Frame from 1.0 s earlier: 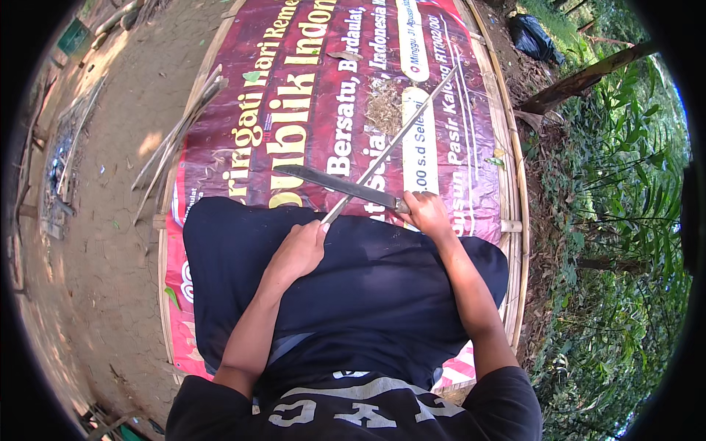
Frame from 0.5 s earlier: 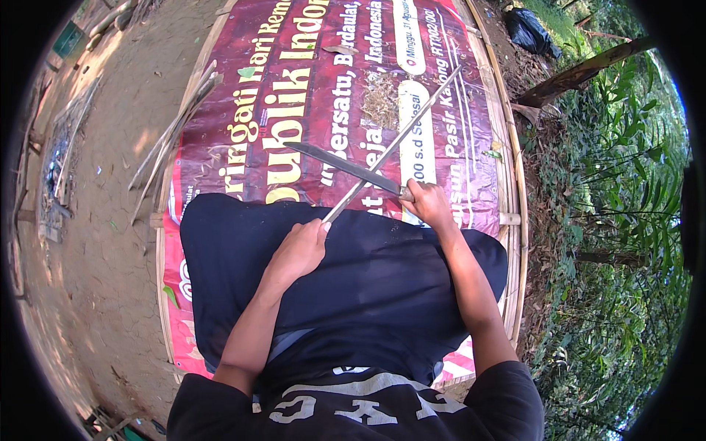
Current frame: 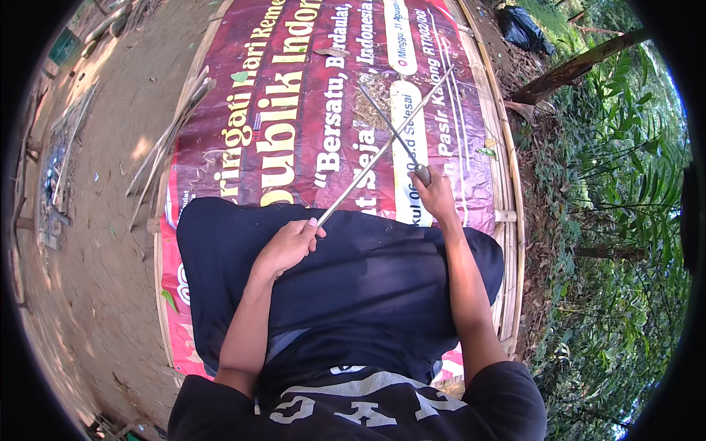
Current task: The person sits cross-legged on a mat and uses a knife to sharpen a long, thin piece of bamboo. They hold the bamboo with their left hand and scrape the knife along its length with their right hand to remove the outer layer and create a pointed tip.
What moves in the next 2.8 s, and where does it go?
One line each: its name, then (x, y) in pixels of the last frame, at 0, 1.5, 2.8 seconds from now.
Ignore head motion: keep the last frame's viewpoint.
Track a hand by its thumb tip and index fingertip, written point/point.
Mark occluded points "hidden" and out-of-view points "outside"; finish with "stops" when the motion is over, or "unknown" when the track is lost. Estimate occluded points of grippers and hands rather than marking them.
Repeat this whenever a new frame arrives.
long thin bamboo strip: (382, 152) (369, 168) (370, 164)
long-bladed knife: (396, 133) (393, 130) (353, 157)
left hand: (315, 218)/(320, 238) (325, 214)/(324, 239) (332, 207)/(332, 229)
right hand: (414, 176)/(423, 178) (410, 179)/(420, 179) (389, 197)/(401, 190)

